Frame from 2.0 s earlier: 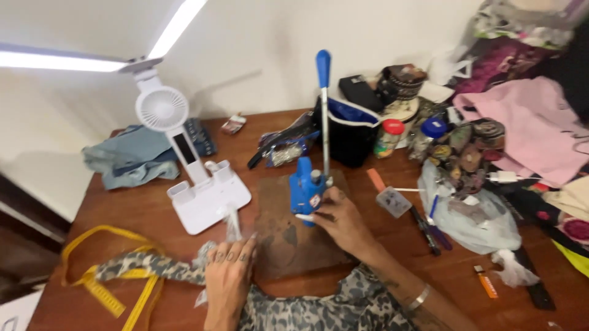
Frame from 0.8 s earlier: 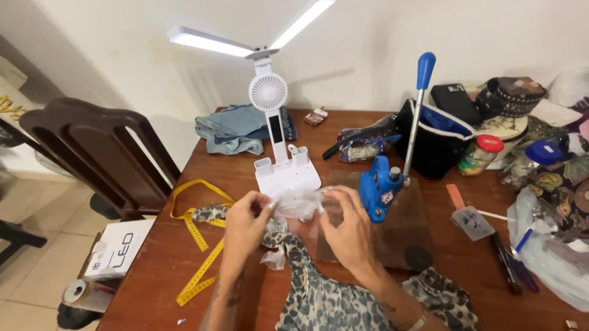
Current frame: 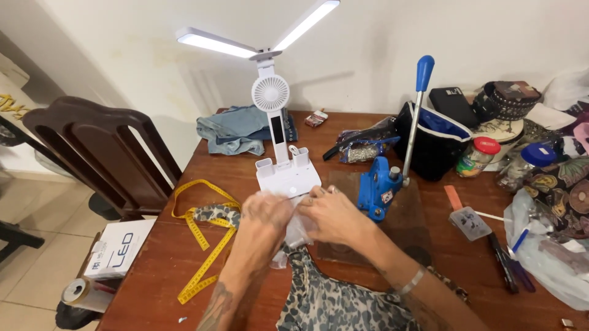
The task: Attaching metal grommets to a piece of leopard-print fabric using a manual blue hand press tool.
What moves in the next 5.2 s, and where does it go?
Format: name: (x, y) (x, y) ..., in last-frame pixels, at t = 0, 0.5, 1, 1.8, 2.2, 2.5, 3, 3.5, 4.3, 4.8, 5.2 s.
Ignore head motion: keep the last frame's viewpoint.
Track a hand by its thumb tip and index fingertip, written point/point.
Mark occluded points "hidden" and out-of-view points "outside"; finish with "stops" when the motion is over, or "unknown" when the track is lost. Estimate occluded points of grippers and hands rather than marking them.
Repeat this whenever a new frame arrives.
clear plastic bag of flat washers: (296, 223) (298, 228) (304, 227) (301, 217) (307, 217) (308, 228) (299, 225) (301, 220) (299, 216) (295, 212) (292, 213)
left hand: (285, 227)/(296, 213) (281, 230)/(281, 226) (285, 223)/(283, 220) (288, 221)/(286, 219) (302, 220)/(296, 221) (297, 228)/(298, 228) (289, 237)/(289, 239) (287, 228)/(289, 227) (289, 223)/(289, 224) (281, 221)/(285, 224) (277, 221)/(284, 225)
right hand: (303, 235)/(302, 214) (316, 248)/(310, 232) (323, 221)/(325, 219) (313, 222)/(311, 217) (315, 222)/(315, 225) (311, 231)/(314, 232) (307, 223)/(309, 228) (311, 228)/(311, 228) (308, 218)/(304, 214) (301, 211)/(293, 212) (298, 210)/(292, 214)

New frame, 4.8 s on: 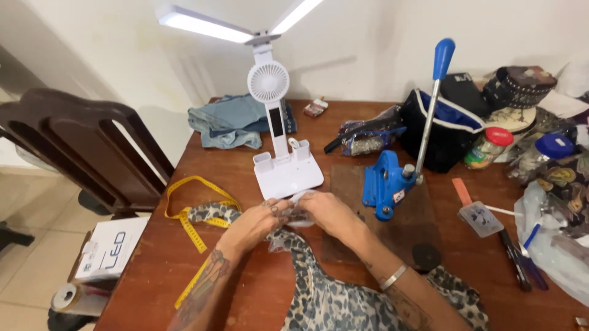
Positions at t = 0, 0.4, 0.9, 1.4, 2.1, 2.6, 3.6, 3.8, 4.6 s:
left hand: (284, 221)/(288, 224) (280, 221)/(287, 225) (283, 220)/(289, 223) (283, 226)/(289, 219) (321, 300)/(326, 274) (327, 274)/(321, 241) (251, 250)/(253, 250) (247, 240)/(259, 218) (248, 236)/(250, 225)
right hand: (305, 210)/(297, 211) (301, 208)/(294, 212) (309, 205)/(306, 196) (335, 234)/(334, 225) (436, 224)/(427, 216) (439, 242)/(447, 218) unknown

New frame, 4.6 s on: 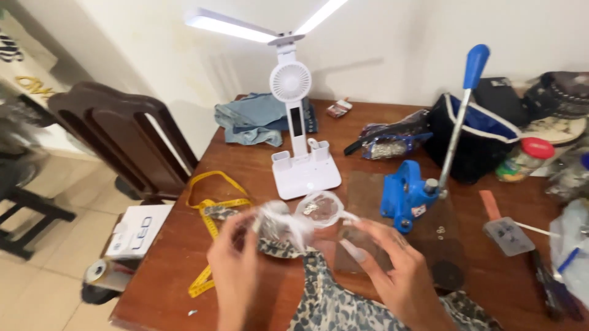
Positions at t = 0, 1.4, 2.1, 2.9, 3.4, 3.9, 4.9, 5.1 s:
clear plastic bag of metal grommets: (279, 225) (380, 302) (380, 304) (394, 306) (397, 300) (412, 300) (444, 328) outside
left hand: (259, 226)/(261, 216) (358, 315)/(372, 288) (357, 318)/(375, 289) (378, 309)/(390, 292) (370, 318)/(387, 285) (391, 318)/(406, 297) (421, 327)/outside outside/(424, 330)
right hand: (357, 253)/(353, 227) (401, 327)/(404, 305) (391, 319)/(402, 299) (405, 319)/(426, 321) (428, 307)/(445, 286) (420, 307)/(419, 301) outside/(447, 327) outside/(444, 329)

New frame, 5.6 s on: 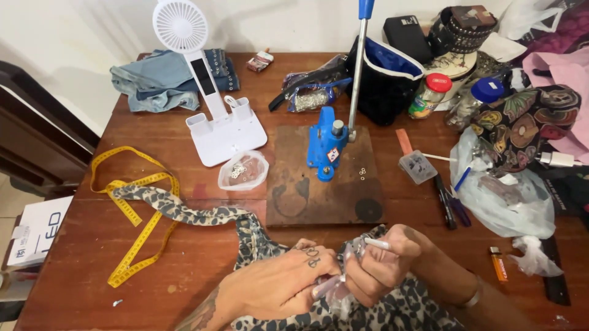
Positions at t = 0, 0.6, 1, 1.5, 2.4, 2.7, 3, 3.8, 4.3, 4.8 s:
clear plastic bag of metal grommets: (343, 279) (335, 255) (330, 253) (339, 254) (334, 267) (330, 271) (326, 276) (326, 269) (328, 254) (320, 256)
left hand: (320, 283)/(328, 284) (319, 270)/(319, 257) (318, 270)/(321, 255) (302, 251)/(306, 260) (316, 253)/(313, 266) (312, 246)/(303, 268) (315, 244)/(300, 269) (312, 245)/(300, 266) (307, 255)/(306, 269) (312, 241)/(302, 248)
right hand: (356, 278)/(358, 271) (352, 237)/(347, 232) (340, 241)/(336, 244) (340, 258)/(350, 243) (353, 239)/(349, 232) (329, 246)/(333, 244) (327, 250)/(327, 248) (332, 251)/(330, 253) (347, 260)/(342, 247) (336, 252)/(332, 251)

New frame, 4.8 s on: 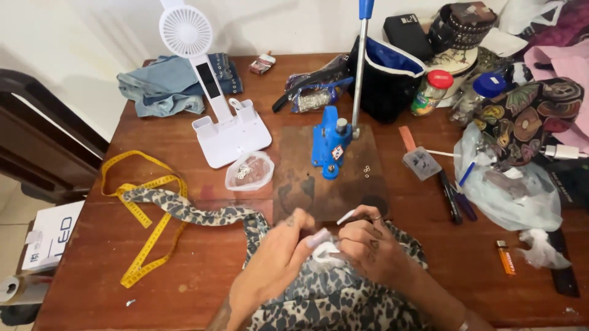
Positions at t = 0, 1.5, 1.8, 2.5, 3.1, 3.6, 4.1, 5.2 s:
clear plastic bag of metal grommets: (328, 251) (319, 229) (319, 233) (330, 257) (313, 249) (312, 229) (316, 233) (215, 192)
left hand: (319, 235)/(310, 244) (294, 216)/(294, 228) (295, 220)/(299, 237) (300, 246)/(304, 252) (261, 209)/(268, 222) (299, 233)/(304, 229) (287, 242)/(285, 251) (192, 200)/(184, 200)
right hand: (343, 246)/(339, 246) (344, 222)/(340, 221) (363, 224)/(363, 224) (350, 254)/(339, 251) (347, 245)/(348, 244) (348, 236)/(350, 238) (344, 230)/(345, 228) (225, 180)/(225, 167)

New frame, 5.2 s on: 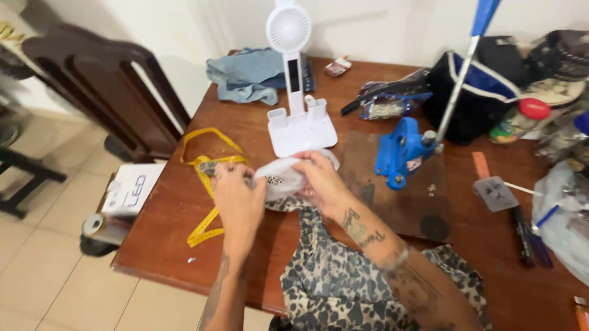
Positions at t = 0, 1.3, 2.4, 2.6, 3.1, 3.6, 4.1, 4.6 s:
single small metal grommet: hidden hidden hidden (276, 178) (341, 186) (363, 179) stops
left hand: (258, 182)/(251, 182) (272, 205)/(270, 203) (254, 216)/(252, 213) (243, 206)/(239, 196) (253, 234)/(249, 227) (273, 236)/(270, 226) (278, 236)/(278, 229) (282, 237)/(282, 232)
right hand: (290, 170)/(291, 159) (293, 194)/(283, 182) (288, 184)/(279, 181) (286, 182)/(280, 179) (356, 200)/(351, 193) (382, 216)/(378, 202) (354, 224)/(344, 200) (408, 202)/(409, 192)

